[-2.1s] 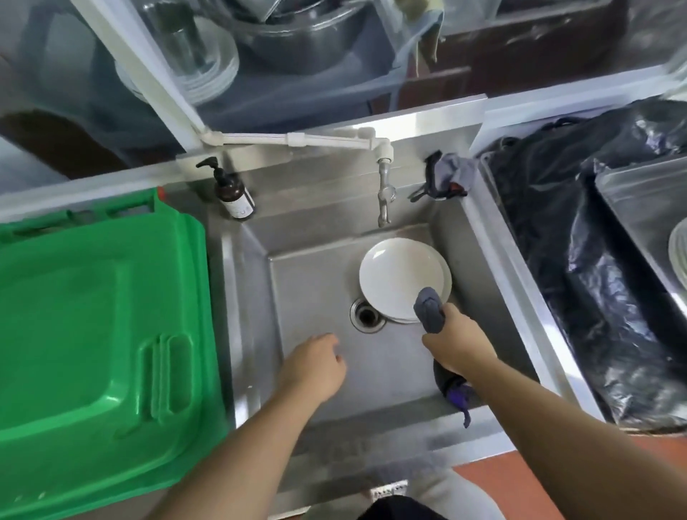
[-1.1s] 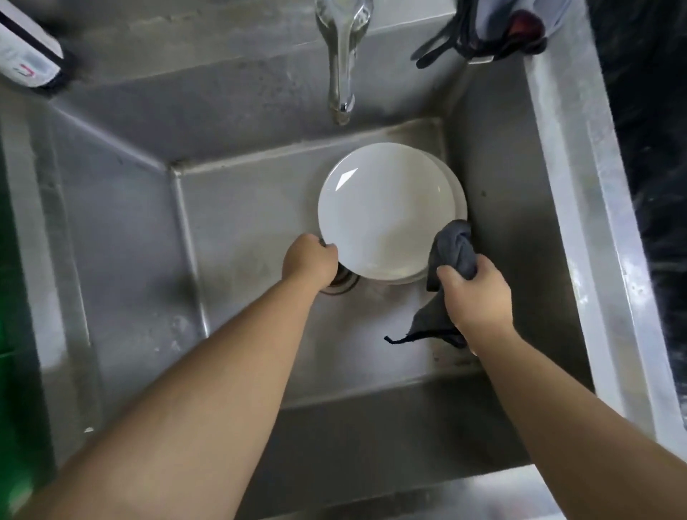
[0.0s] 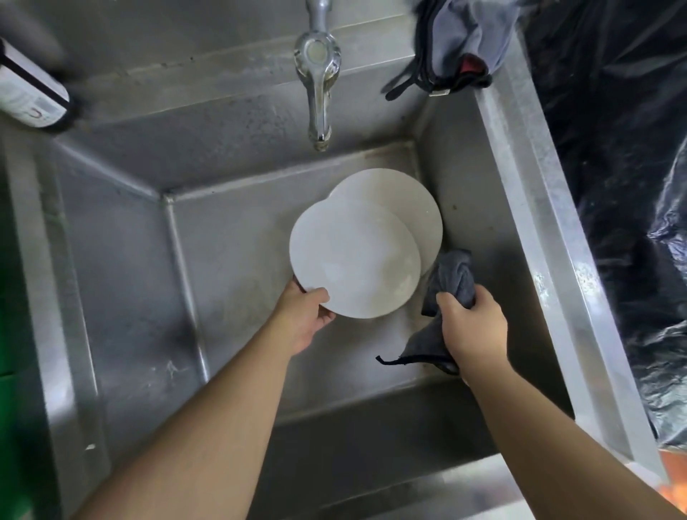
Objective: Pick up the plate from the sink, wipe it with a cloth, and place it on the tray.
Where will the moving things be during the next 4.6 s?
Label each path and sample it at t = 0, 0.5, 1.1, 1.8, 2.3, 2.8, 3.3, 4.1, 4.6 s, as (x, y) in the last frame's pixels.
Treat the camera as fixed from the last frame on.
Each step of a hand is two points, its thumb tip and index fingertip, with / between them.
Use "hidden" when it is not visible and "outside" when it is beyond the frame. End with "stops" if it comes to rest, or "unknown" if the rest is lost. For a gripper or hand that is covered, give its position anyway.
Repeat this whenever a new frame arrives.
white round plate: (355, 258) (278, 318) (54, 370) hidden hidden hidden hidden hidden hidden
dark grey cloth: (442, 314) (441, 340) (338, 484) hidden hidden hidden hidden hidden hidden
left hand: (326, 299)/(327, 277) (252, 339)/(257, 321) outside/(20, 391) unknown
right hand: (444, 297)/(446, 300) (440, 306)/(455, 305) (377, 466)/(286, 375) unknown

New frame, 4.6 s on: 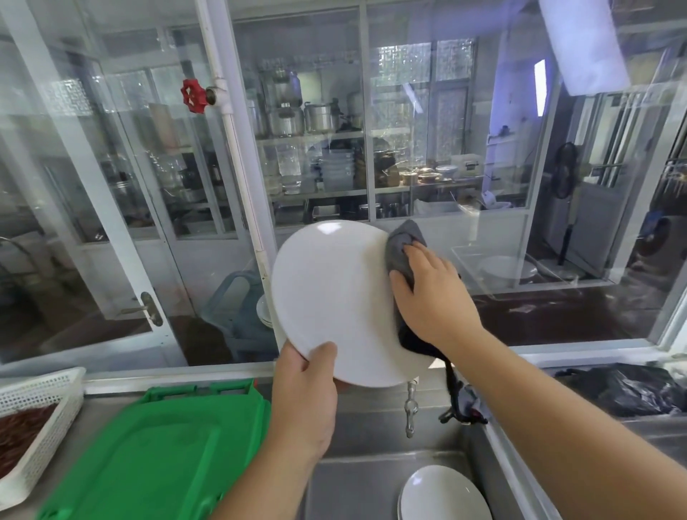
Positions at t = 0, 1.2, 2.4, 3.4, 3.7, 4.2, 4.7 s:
white round plate: (354, 303) (356, 353) (359, 311) (373, 310) (360, 300) (355, 281) (371, 286)
dark grey cloth: (409, 284) (439, 333) (357, 292) (342, 267) (397, 256) (409, 340) (439, 311)
left hand: (336, 347)/(332, 319) (293, 326)/(302, 327) (313, 325)/(326, 317) (324, 328)/(333, 314) (316, 321)/(326, 307) (318, 313)/(324, 301) (327, 306)/(344, 306)
right hand: (395, 274)/(407, 249) (418, 325)/(423, 303) (353, 292)/(350, 264) (341, 263)/(331, 233) (391, 239)/(408, 214) (401, 309)/(402, 310) (427, 296)/(435, 294)

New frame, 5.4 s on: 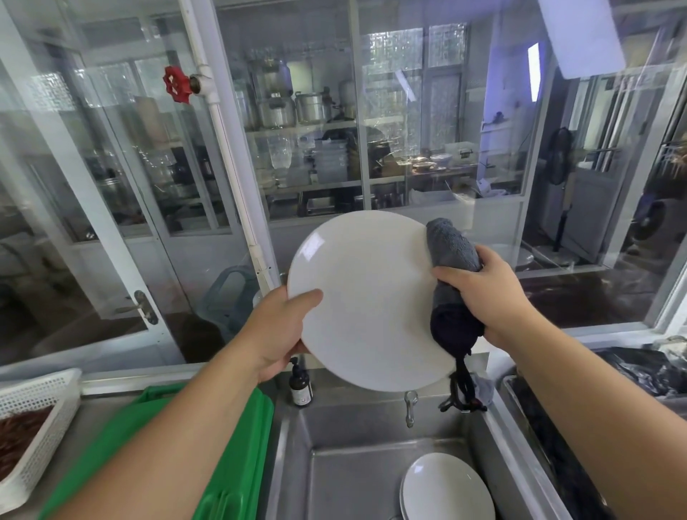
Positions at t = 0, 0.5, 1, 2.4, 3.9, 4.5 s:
white round plate: (377, 300) (367, 274) (357, 299) (364, 318) (397, 324) (397, 325)
dark grey cloth: (454, 289) (420, 327) (440, 305) (411, 333) (462, 373) (469, 382)
left hand: (318, 293)/(328, 290) (334, 309)/(339, 295) (300, 298)/(310, 293) (328, 334)/(337, 322) (378, 388)/(381, 321) (327, 303)/(346, 304)
right hand: (433, 267)/(445, 253) (418, 303)/(432, 298) (429, 281)/(439, 265) (409, 352)/(412, 327) (444, 310)/(423, 312) (457, 314)/(426, 309)

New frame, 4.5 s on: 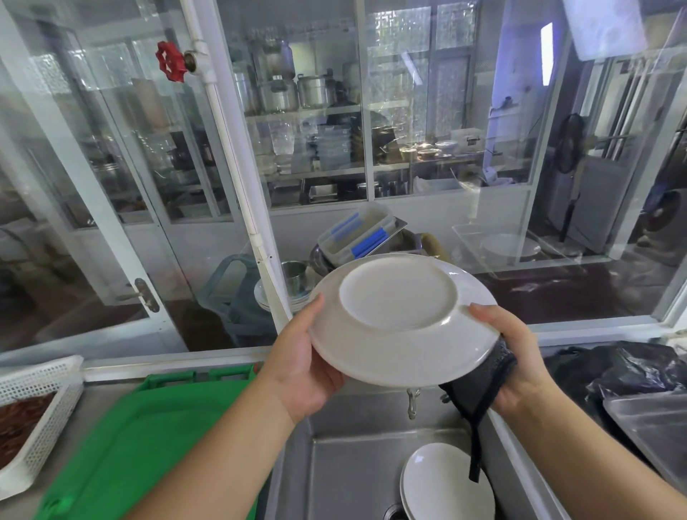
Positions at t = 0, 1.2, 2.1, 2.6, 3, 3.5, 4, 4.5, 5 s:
white round plate: (403, 319) (384, 329) (382, 330) (380, 318) (358, 303) (352, 302) (353, 279) (370, 319) (372, 311)
dark grey cloth: (478, 381) (420, 247) (413, 269) (333, 255) (418, 276) (430, 334) (441, 329) (469, 315) (456, 278)
left hand: (330, 296)/(349, 297) (366, 335)/(362, 315) (358, 337)/(362, 307) (350, 326)/(357, 298) (346, 320)/(338, 290) (345, 314)/(334, 288) (356, 327)/(342, 285) (318, 297)/(330, 288) (325, 301)/(332, 281)
right hand: (466, 310)/(433, 303) (422, 232)/(409, 210) (400, 228)/(392, 225) (337, 254)/(323, 232) (422, 235)/(411, 234) (442, 305)/(427, 301) (438, 291)/(415, 290) (450, 276)/(438, 284) (451, 248)/(439, 246)

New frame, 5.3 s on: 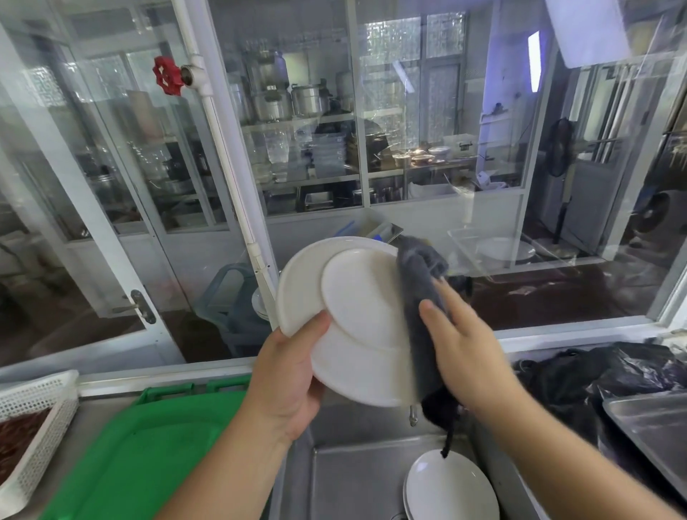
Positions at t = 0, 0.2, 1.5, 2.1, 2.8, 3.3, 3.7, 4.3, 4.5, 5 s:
white round plate: (360, 321) (371, 320) (358, 308) (360, 312) (354, 321) (343, 295) (346, 298) (335, 305) (362, 313) (383, 340)
dark grey cloth: (426, 325) (378, 320) (350, 265) (352, 311) (418, 276) (416, 348) (393, 382) (432, 340) (418, 334) (433, 380)
left hand: (339, 315)/(336, 297) (341, 316)/(347, 303) (334, 305)/(340, 284) (332, 309)/(336, 288) (324, 334)/(334, 310) (333, 316)/(329, 285) (346, 326)/(350, 303) (333, 331)/(341, 332) (357, 353)/(343, 376) (368, 377)/(394, 336)
right hand: (423, 302)/(422, 276) (373, 338)/(374, 296) (355, 265)/(343, 228) (352, 323)/(335, 283) (414, 234)/(403, 246) (420, 309)/(402, 317) (408, 333)/(388, 341) (444, 292)/(426, 309) (430, 289)/(413, 298) (429, 311)/(403, 321)

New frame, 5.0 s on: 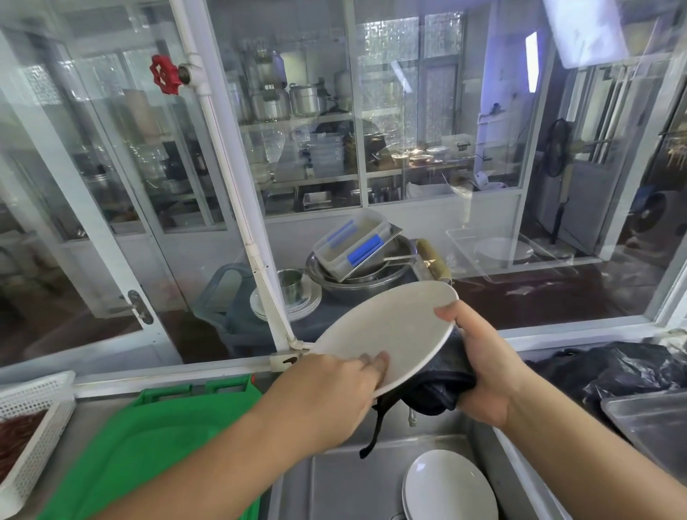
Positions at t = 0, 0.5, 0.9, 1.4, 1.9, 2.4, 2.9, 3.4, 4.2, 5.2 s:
white round plate: (383, 341) (409, 328) (430, 349) (458, 386) (554, 465) outside outside outside outside outside
dark grey cloth: (434, 382) (463, 389) (503, 410) (559, 434) outside outside hidden outside outside outside
left hand: (369, 379)/(394, 338) (370, 325)/(374, 294) (326, 314)/(361, 318) (398, 358)/(392, 356) (463, 402)/(485, 403) outside outside outside outside outside
right hand: (430, 312)/(403, 322) (481, 321)/(444, 317) (509, 336)/(470, 333) (533, 362)/(516, 377) (684, 493)/(655, 496) outside unknown

